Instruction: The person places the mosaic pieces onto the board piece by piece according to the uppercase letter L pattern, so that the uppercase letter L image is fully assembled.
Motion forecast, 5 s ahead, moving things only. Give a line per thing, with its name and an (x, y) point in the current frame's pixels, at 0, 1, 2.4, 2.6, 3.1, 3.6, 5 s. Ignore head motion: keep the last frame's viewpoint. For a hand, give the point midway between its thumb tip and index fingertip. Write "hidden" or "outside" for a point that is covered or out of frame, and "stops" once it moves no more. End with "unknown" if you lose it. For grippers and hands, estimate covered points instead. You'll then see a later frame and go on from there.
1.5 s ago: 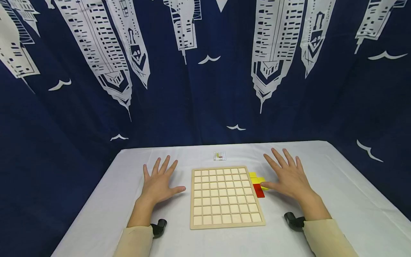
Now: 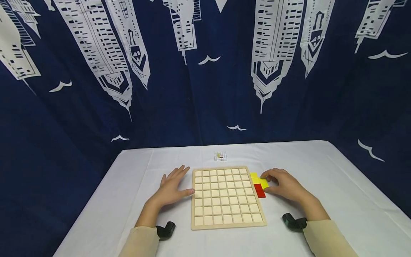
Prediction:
yellow square tile: (265, 186) (266, 185) (240, 175) (235, 176) (221, 175) (216, 177) (215, 178)
left hand: (196, 178) (200, 194) unknown
right hand: (267, 184) (268, 185) (244, 176) (239, 176) (225, 176) (220, 178) (221, 177)

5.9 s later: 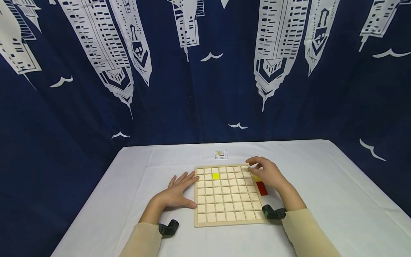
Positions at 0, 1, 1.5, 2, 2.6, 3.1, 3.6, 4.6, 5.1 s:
yellow square tile: (265, 177) (265, 177) (264, 177) (265, 176) (262, 174) (252, 169) (240, 170) (222, 182) (219, 184)
right hand: (252, 165) (265, 174) (268, 177) (268, 178) (265, 175) (257, 170) (244, 172) (226, 182) (225, 186)

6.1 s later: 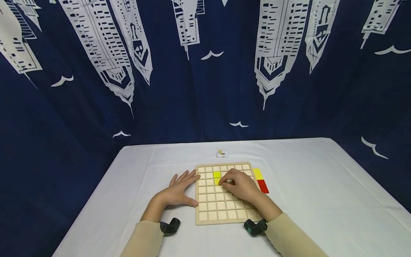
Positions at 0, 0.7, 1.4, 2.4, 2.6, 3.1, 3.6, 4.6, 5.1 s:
yellow square tile: (257, 171) (257, 171) (257, 171) (257, 171) (257, 171) (257, 171) (257, 171) (236, 171) (226, 180)
right hand: (225, 185) (234, 178) (254, 166) (261, 171) (261, 171) (262, 171) (263, 170) (242, 171) (231, 180)

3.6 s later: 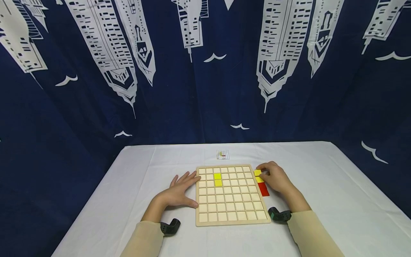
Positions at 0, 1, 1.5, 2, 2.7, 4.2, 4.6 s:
yellow square tile: (258, 173) (237, 173) (227, 182) (222, 188) stops
right hand: (263, 173) (243, 173) (232, 182) (227, 188) (226, 190) (240, 176) (253, 171)

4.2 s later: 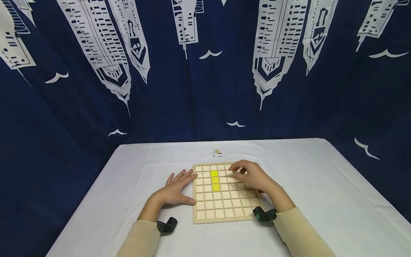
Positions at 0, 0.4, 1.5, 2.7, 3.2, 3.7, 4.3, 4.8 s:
yellow square tile: (257, 177) (257, 177) (257, 177) (256, 174) (247, 176) (232, 180) (220, 192) (217, 196)
right hand: (236, 174) (249, 168) (260, 175) (261, 175) (252, 175) (238, 181) (225, 193) (223, 197)

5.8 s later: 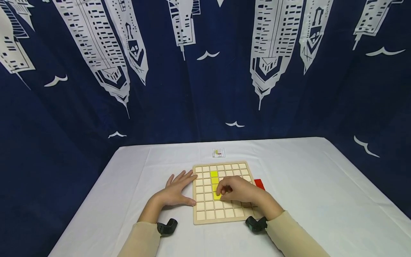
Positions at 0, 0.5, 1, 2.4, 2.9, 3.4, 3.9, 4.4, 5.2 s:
red square tile: (258, 182) (258, 182) (258, 182) (258, 182) (258, 182) (258, 181) (250, 178) (237, 183) (226, 194)
right hand: (224, 197) (228, 191) (245, 176) (262, 181) (263, 183) (263, 182) (255, 179) (242, 184) (233, 196)

